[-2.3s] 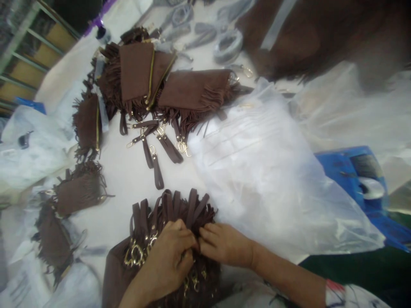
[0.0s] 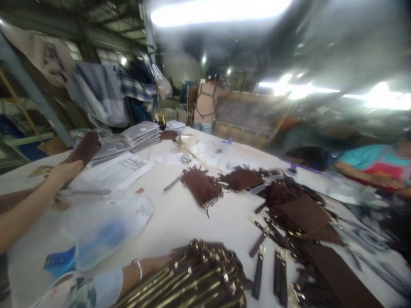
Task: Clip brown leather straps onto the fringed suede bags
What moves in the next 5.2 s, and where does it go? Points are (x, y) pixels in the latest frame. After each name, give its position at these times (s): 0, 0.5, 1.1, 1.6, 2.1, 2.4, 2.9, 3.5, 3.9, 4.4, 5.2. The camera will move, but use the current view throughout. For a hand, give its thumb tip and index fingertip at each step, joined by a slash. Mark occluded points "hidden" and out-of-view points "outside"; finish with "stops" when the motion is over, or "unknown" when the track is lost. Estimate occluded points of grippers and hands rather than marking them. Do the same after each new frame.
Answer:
stack of fringed suede bags with gold zippers: hidden (185, 238) (197, 220) (196, 216) stops
stack of fringed suede bags: hidden hidden (190, 301) outside outside outside outside outside outside outside outside
brown leather strap with gold clasp: (258, 275) (258, 275) (258, 275) (258, 275) (258, 275) (258, 275) (258, 275) outside outside outside outside

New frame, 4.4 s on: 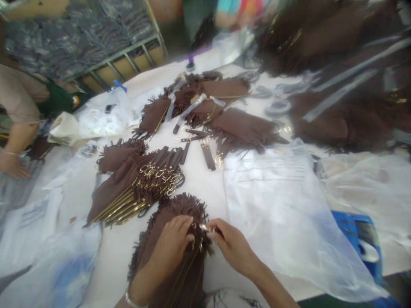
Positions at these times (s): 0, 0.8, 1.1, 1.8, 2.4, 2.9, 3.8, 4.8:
stack of fringed suede bags: (168, 252) (165, 250) (163, 248) (159, 231) (158, 234) (161, 246) (168, 251) (167, 243)
brown leather strap with gold clasp: (218, 234) (209, 235) (209, 230) (172, 209) (156, 222) stops
brown leather strap with gold clasp: (206, 155) (206, 155) (206, 155) (206, 155) (205, 177) (219, 195) (225, 229) (219, 226)
left hand: (189, 235)/(195, 222) (190, 226)/(192, 231) (188, 225)/(191, 231) (192, 225)/(192, 216) (180, 226)/(188, 220) (192, 229)/(196, 229) (199, 231)/(201, 235) (192, 229)/(196, 230)
right hand: (212, 232)/(209, 232) (203, 228)/(199, 228) (201, 220)/(198, 219) (168, 194)/(172, 192) (205, 177)/(201, 176) (198, 188)/(198, 185) (212, 226)/(211, 236) (205, 232)/(205, 241)

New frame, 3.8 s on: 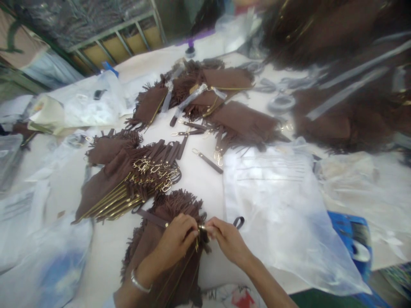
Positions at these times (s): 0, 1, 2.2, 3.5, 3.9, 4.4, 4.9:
stack of fringed suede bags: (164, 251) (161, 240) hidden (166, 250) (163, 247) (161, 245) (162, 243)
brown leather strap with gold clasp: (223, 228) (217, 226) (159, 205) stops
brown leather strap with gold clasp: (211, 163) (211, 163) (205, 159) (217, 242) (210, 229) (209, 221) (211, 221)
left hand: (196, 231)/(198, 234) (189, 228)/(193, 229) unknown
right hand: (210, 226)/(209, 235) (203, 233)/(202, 241) (193, 159)/(193, 159) (211, 233)/(210, 243) (202, 230)/(197, 222) (192, 212)/(191, 209) (204, 216)/(203, 224)

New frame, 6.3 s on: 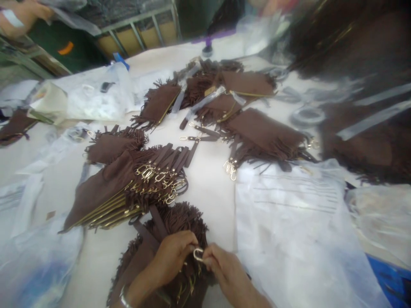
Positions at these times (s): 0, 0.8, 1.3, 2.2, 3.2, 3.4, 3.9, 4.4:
stack of fringed suede bags: (161, 261) (160, 267) (158, 269) (159, 248) (155, 277) (159, 275) (162, 280) (167, 282)
brown leather strap with gold clasp: hidden hidden hidden (233, 151) (211, 195) (218, 219) (238, 267) (239, 285)
left hand: (190, 246)/(195, 253) (191, 245)/(194, 251) (189, 246)/(193, 252) (193, 255)/(198, 251) (195, 253)/(186, 263) (195, 255)/(206, 251) (202, 252)/(201, 257) (192, 241)/(194, 244)
right hand: (208, 258)/(208, 268) (207, 254)/(205, 253) (206, 255)/(202, 260) (190, 196)/(191, 194) (199, 197)/(195, 197) (213, 215)/(210, 210) (225, 259)/(223, 259) (211, 257)/(214, 261)

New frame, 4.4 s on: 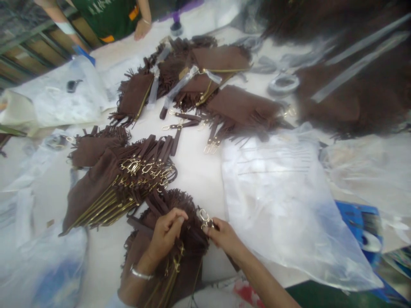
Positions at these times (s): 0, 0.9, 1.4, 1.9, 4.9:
brown leather strap with gold clasp: (223, 242) (219, 236) (220, 240) (214, 235) hidden
brown leather strap with gold clasp: (175, 142) (175, 142) (175, 142) (175, 142) (206, 151)
left hand: (182, 217)/(186, 220) (201, 232)/(200, 232) (199, 225)/(196, 235) (199, 225)/(194, 234) unknown
right hand: (203, 228)/(207, 231) (213, 226)/(211, 238) (211, 233)/(206, 236) (209, 226)/(209, 238) (191, 146)/(194, 141)

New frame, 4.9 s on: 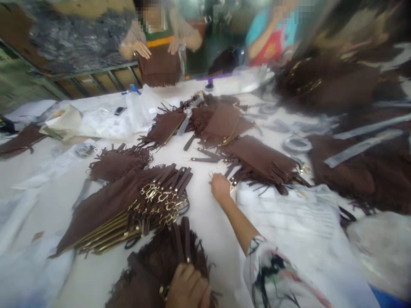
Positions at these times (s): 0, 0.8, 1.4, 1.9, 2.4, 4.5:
brown leather strap with gold clasp: (222, 188) outside outside outside outside hidden
brown leather strap with gold clasp: (205, 160) (205, 160) (205, 160) (205, 160) (205, 160) (221, 208)
right hand: (209, 181)/(212, 176) (217, 298)/(213, 302) (210, 298)/(209, 297) (223, 296)/(213, 306) (215, 299)/(209, 288) (218, 207)/(216, 204)

